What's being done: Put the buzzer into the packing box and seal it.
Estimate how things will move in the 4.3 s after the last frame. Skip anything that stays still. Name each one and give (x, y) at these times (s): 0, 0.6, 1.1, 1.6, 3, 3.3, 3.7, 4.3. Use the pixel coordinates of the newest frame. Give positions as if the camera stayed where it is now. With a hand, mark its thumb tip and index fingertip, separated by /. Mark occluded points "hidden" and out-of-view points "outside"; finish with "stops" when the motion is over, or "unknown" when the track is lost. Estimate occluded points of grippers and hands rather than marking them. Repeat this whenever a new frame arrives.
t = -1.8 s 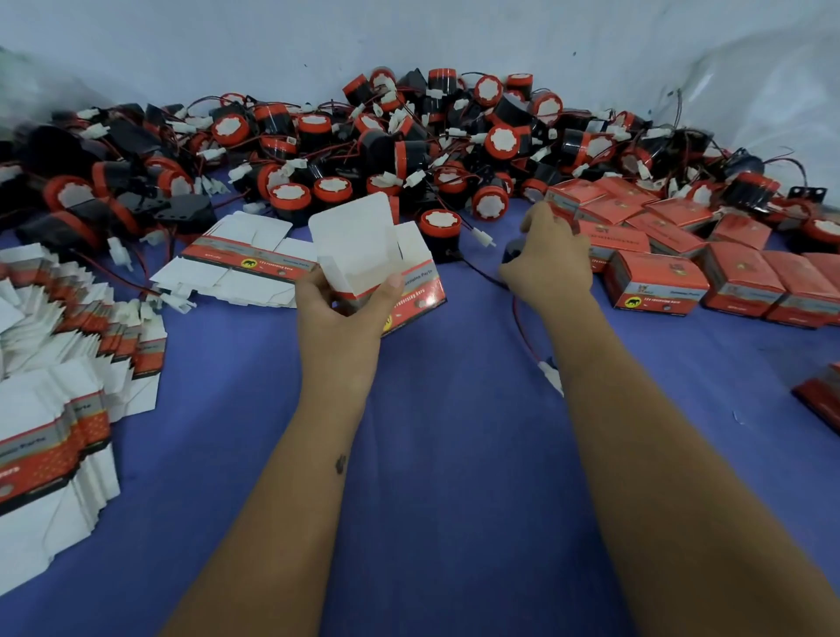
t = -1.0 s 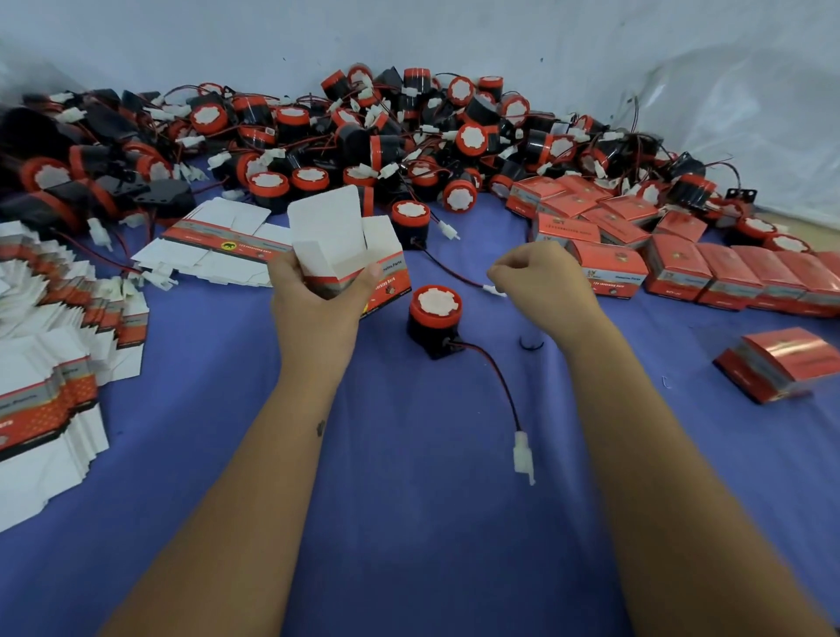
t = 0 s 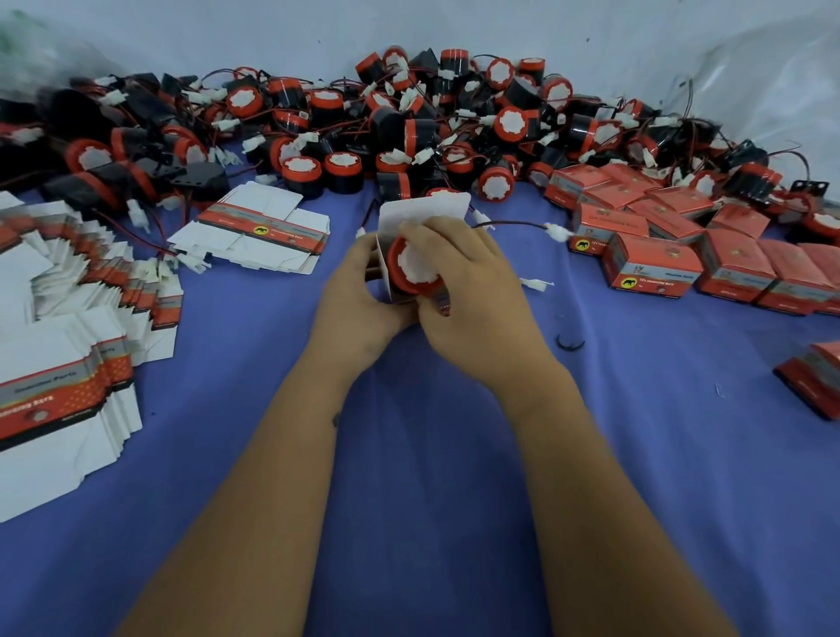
red packing box: (417, 256) (412, 258) (436, 294) (435, 299) (446, 307) (447, 310) (443, 309) (437, 306)
red and black buzzer: (415, 265) (402, 273) (417, 283) (423, 287) (435, 291) (436, 293) (430, 293) (425, 291)
left hand: (423, 299)/(400, 239) (415, 293)/(395, 241) (434, 308)/(419, 250) (426, 313)/(421, 250) (429, 285)/(449, 254) (426, 287)/(439, 251) (415, 285)/(430, 254) (414, 280)/(413, 269)
right hand: (431, 292)/(408, 225) (420, 285)/(414, 277) (527, 258)/(488, 224) (457, 254)/(471, 242) (479, 241)/(454, 230) (456, 264)/(444, 237) (456, 260)/(466, 254) (458, 280)/(452, 257)

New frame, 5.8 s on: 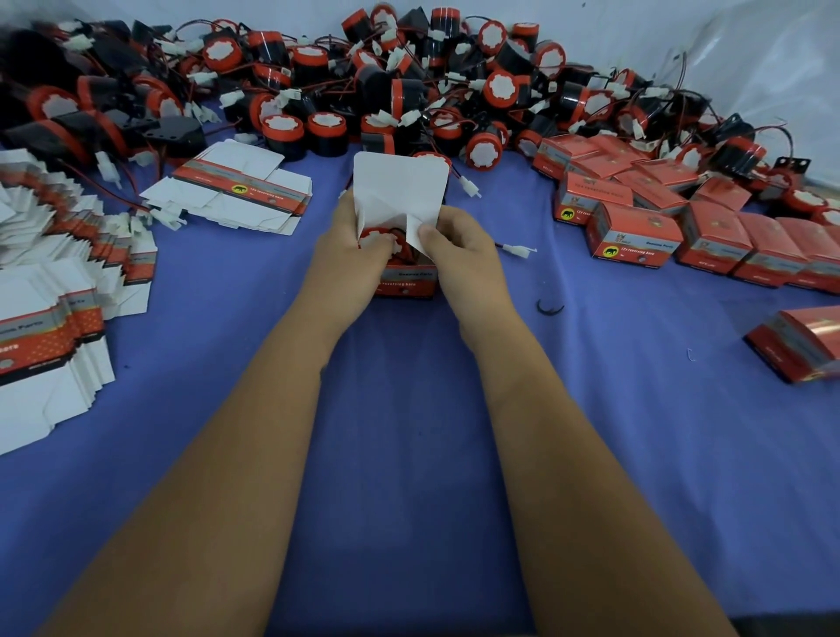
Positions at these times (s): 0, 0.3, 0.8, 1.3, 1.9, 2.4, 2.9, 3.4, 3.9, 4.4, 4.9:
left hand: (386, 234)/(382, 188) (359, 205)/(404, 204) (373, 232)/(373, 200) (369, 234)/(384, 220) (382, 258)/(383, 209) (380, 241)/(392, 208) (381, 244)/(391, 211) (380, 242)/(392, 207) (370, 245)/(387, 212) (388, 269)/(402, 221) (376, 250)/(406, 230)
right hand: (425, 231)/(414, 214) (416, 229)/(417, 212) (427, 234)/(421, 212) (456, 244)/(430, 234) (413, 267)/(414, 225) (416, 247)/(413, 215) (420, 251)/(418, 219) (417, 247)/(414, 220) (436, 249)/(429, 226) (443, 261)/(435, 247) (435, 255)/(438, 267)

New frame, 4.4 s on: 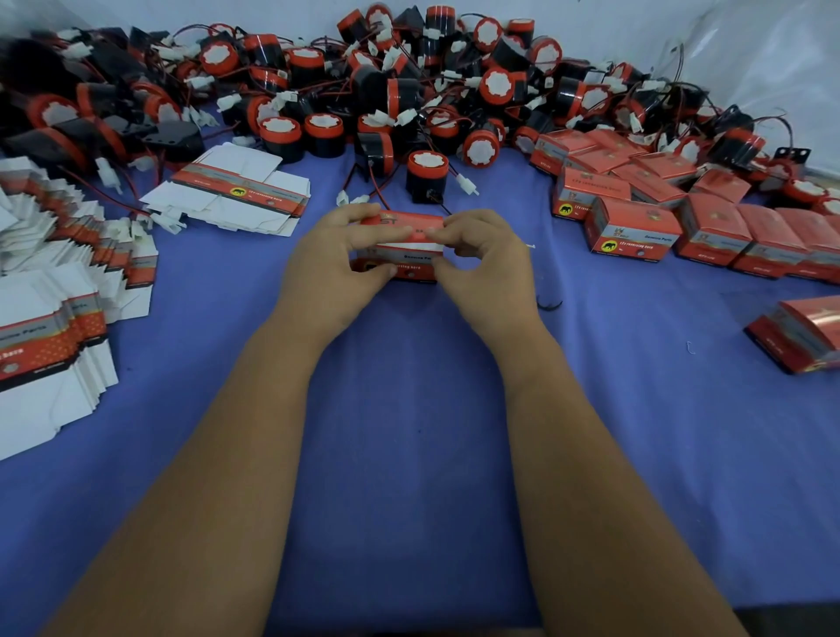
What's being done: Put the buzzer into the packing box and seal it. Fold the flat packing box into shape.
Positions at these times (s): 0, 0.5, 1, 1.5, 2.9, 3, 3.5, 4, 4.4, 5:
red packing box: (403, 246) (408, 243) (405, 238) (421, 229) (613, 262) stops
red packing box: (235, 189) (235, 189) (235, 189) (235, 189) (333, 223) (330, 226) (342, 216) (385, 236) (366, 213) (402, 218)
left hand: (386, 268)/(399, 219) (374, 249)/(404, 228) (342, 247)/(375, 221) (360, 245)/(393, 205) (324, 230)/(335, 214) (321, 241)/(323, 223) (334, 231)/(310, 169) (366, 208)/(385, 174) (315, 193)/(338, 187) (361, 171)/(373, 159)
right hand: (441, 258)/(433, 245) (433, 253)/(435, 264) (438, 260)/(436, 253) (432, 263)/(457, 235) (384, 281)/(386, 238) (375, 283)/(389, 234) (399, 253)/(397, 246) (415, 214)/(408, 217) (366, 269)/(420, 166) (418, 189)/(409, 178)

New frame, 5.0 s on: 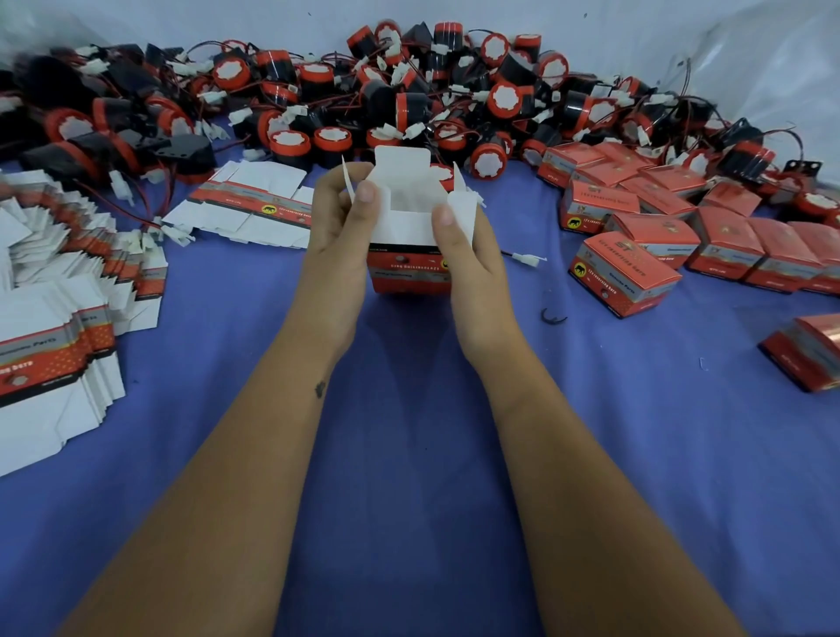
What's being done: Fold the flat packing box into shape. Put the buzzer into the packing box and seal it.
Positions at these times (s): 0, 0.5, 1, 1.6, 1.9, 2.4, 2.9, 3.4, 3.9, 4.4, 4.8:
red packing box: (412, 234) (426, 245) (425, 247) (419, 261) (418, 258) (419, 251) (384, 225) (224, 144) (212, 139) (266, 124) (302, 146)
red and black buzzer: (290, 147) (290, 147) (290, 147) (290, 147) (290, 147) (290, 147) (290, 147) (290, 147) (288, 123) (406, 208) (406, 208)
left hand: (371, 186)/(383, 174) (394, 205)/(412, 174) (386, 220)/(399, 172) (384, 222)/(409, 215) (399, 238)/(407, 208) (361, 201)/(384, 188) (391, 219)/(377, 221) (245, 147)/(199, 160) (231, 149)/(195, 162) (311, 156)/(245, 132) (338, 172)/(284, 155)
right hand: (428, 204)/(419, 193) (436, 236)/(442, 210) (461, 201)/(425, 193) (443, 234)/(429, 216) (438, 244)/(429, 214) (434, 231)/(422, 233) (413, 248)/(409, 229) (394, 149)/(411, 119) (276, 134)/(282, 106) (403, 69)/(400, 87) (422, 142)/(422, 109)

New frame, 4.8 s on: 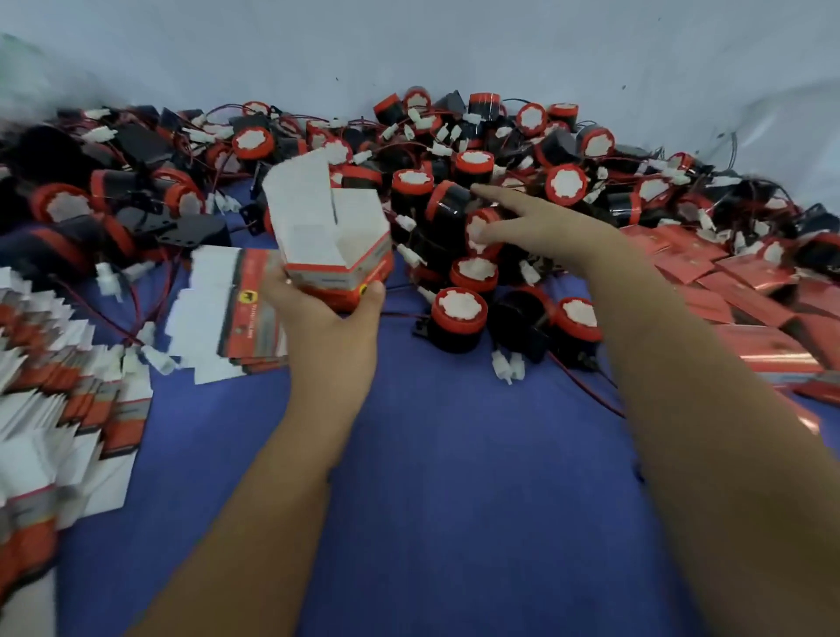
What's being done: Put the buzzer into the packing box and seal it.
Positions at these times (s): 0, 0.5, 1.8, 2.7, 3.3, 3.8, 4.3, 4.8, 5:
red packing box: (335, 252) (379, 279) (453, 360) (450, 370) (455, 394) (475, 431) (468, 424) stops
red and black buzzer: (521, 320) (517, 337) (454, 383) (440, 389) (431, 385) (449, 419) (447, 410) (449, 407) hidden
left hand: (374, 275)/(310, 255) (413, 308)/(361, 282) (457, 422)/(440, 352) (456, 437)/(445, 360) (461, 427)/(427, 349) (466, 475)/(469, 370) (459, 459)/(458, 368) (435, 371)/(469, 349) (443, 390)/(460, 358)
right hand: (469, 232)/(467, 191) (507, 357)/(544, 312) (458, 413)/(457, 363) (450, 417)/(441, 367) (580, 344)/(592, 331) (500, 372)/(491, 397) (500, 390)/(503, 365) (512, 378)/(487, 350) (491, 391)/(531, 338)

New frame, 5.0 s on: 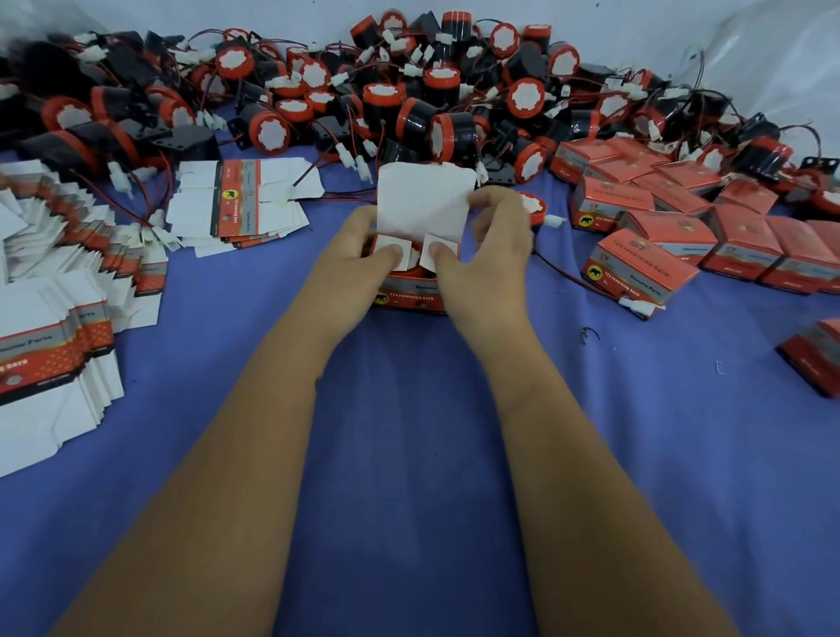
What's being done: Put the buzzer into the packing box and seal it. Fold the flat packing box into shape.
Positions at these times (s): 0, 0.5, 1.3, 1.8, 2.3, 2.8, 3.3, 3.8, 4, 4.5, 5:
red packing box: (638, 271) (638, 271) (638, 271) (638, 271) (638, 271) (638, 271) (638, 271) (651, 241) (652, 242) (663, 246) (663, 246)
red packing box: (415, 269) (413, 274) (413, 268) (408, 259) (417, 256) (420, 251) (455, 254) (778, 263) (800, 263) (761, 271) (761, 271)
red packing box: (238, 198) (238, 198) (238, 198) (238, 198) (238, 198) (238, 198) (238, 198) (238, 198) (238, 198) (295, 217) (364, 314)
left hand: (398, 246)/(408, 215) (366, 241)/(395, 236) (398, 248)/(396, 213) (380, 244)/(376, 211) (401, 263)/(393, 237) (400, 261)/(409, 245) (428, 247)/(436, 207) (443, 283)/(463, 279) (439, 272)/(457, 265) (304, 233)/(302, 230) (329, 241)/(358, 236)
right hand: (435, 246)/(466, 202) (446, 250)/(429, 243) (430, 255)/(432, 229) (438, 253)/(432, 231) (441, 251)/(440, 234) (437, 267)/(447, 271) (443, 268)/(478, 245) (634, 249)/(681, 248) (666, 262)/(701, 245) (422, 275)/(431, 242) (362, 312)/(388, 245)

